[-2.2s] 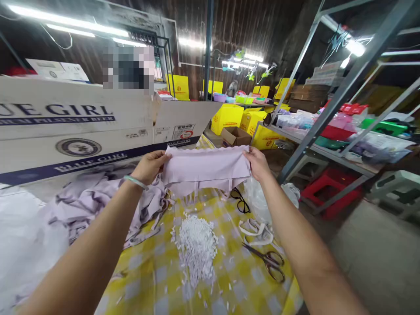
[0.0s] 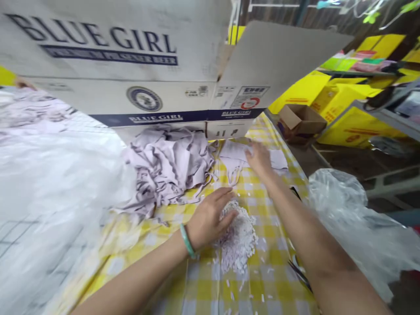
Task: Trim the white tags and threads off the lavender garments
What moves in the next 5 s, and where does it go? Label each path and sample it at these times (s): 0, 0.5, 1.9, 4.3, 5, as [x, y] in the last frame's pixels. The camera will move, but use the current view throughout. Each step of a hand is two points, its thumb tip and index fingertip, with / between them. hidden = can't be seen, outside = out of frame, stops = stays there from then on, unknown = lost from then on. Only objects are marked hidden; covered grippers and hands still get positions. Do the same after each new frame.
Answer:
lavender strappy top: hidden [182, 167] outside outside outside
left hand: [237, 211]/[238, 194] [155, 223]/[161, 218] outside outside/[71, 302] [26, 288]/[35, 269]
right hand: [244, 152]/[244, 147] [182, 169]/[184, 164] outside outside/[77, 298] [133, 307]/[147, 261]

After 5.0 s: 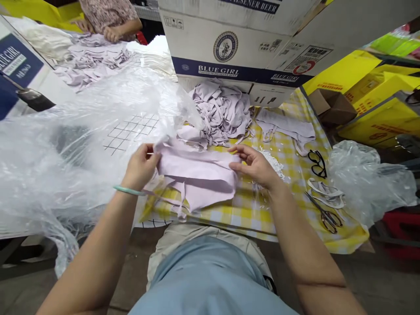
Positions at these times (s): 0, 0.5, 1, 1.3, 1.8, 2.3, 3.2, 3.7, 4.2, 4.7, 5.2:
lavender strappy top: [197, 173] [197, 173] [192, 173] [195, 174] [202, 180] [201, 181] [204, 179] stops
left hand: [163, 153]/[161, 148] [172, 170]/[175, 167] [162, 165]/[163, 158] [157, 158]/[155, 163] [153, 157]/[153, 154] [175, 162]/[173, 153] [217, 200]/[227, 200] [233, 219]/[239, 217] [238, 216]/[238, 221] [227, 185]/[229, 189] [227, 195]/[225, 196]
right hand: [229, 167]/[229, 154] [227, 182]/[225, 181] [225, 171]/[228, 170] [229, 173]/[233, 173] [246, 163]/[252, 159] [230, 164]/[234, 163] [234, 232]/[227, 228] [246, 263]/[249, 256] [249, 161]/[251, 154] [228, 190]/[230, 175] [228, 192]/[226, 190]

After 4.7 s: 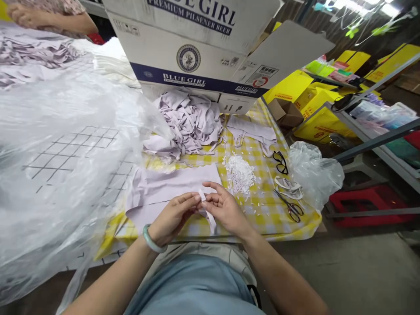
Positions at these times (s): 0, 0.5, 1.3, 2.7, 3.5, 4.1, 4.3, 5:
left hand: [200, 197]/[203, 201] [201, 207]/[200, 209] [201, 202]/[204, 202] [195, 188]/[201, 192] [200, 183]/[205, 184] [209, 189]/[213, 176] stops
right hand: [201, 203]/[203, 186] [202, 204]/[201, 202] [207, 203]/[206, 209] [198, 193]/[196, 196] [208, 202]/[206, 203] [216, 250]/[214, 236] [221, 250]/[216, 239] [204, 214]/[208, 213]

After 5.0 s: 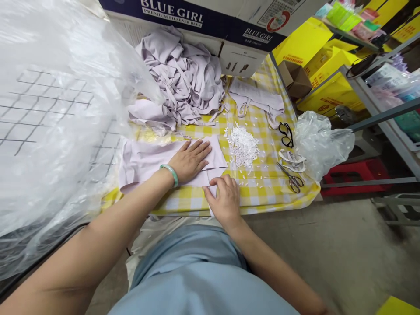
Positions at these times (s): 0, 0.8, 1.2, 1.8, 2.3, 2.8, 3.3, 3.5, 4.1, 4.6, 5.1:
lavender strappy top: [172, 161] [171, 162] [169, 165] [166, 168] [170, 173] [164, 174] [158, 171] [160, 169] [167, 167] [162, 175] [165, 177]
right hand: [206, 187]/[210, 186] [221, 218]/[221, 209] [211, 147]/[209, 133] [182, 159]/[185, 144] [139, 257]/[132, 248] [136, 245]/[148, 235] [149, 200]/[136, 181] [150, 172]/[149, 162] [167, 136]/[163, 139] [132, 146]/[125, 154] [133, 229]/[136, 243]

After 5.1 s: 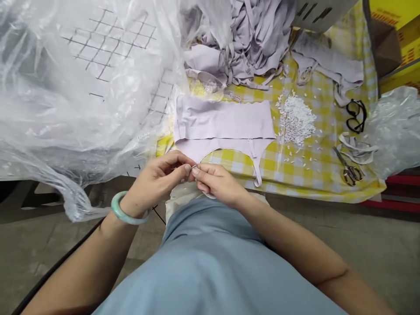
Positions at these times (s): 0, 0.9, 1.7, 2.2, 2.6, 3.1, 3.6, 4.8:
left hand: [193, 167]/[196, 170] [206, 136]/[210, 136] [204, 130]/[209, 133] [203, 129]/[209, 133] [203, 128]/[208, 133] [207, 122]/[211, 124] [210, 127]/[213, 115] [190, 107]/[182, 110]
right hand: [191, 169]/[192, 182] [215, 142]/[212, 149] [208, 132]/[206, 143] [205, 132]/[203, 138] [208, 131]/[205, 137] [212, 133]/[206, 147] [226, 183]/[222, 180] [263, 111]/[264, 110]

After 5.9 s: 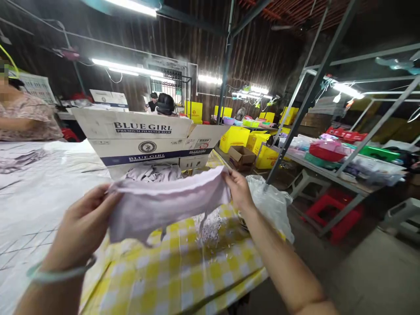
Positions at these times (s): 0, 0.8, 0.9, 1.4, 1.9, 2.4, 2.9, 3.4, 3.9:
lavender strappy top: [172, 204] [210, 175] [209, 177] [210, 180] [209, 178] stops
left hand: [136, 183]/[136, 183] [194, 159]/[191, 163] [197, 162]/[194, 165] [195, 171]/[192, 171] [195, 169]/[193, 169] [202, 171]/[201, 168] [203, 174]/[199, 169] [196, 189]/[198, 190] [198, 186]/[197, 188]
right hand: [223, 172]/[220, 170] [234, 160]/[232, 162] [229, 164]/[229, 165] [226, 172]/[229, 172] [226, 171]/[229, 173] [221, 168]/[223, 165] unknown

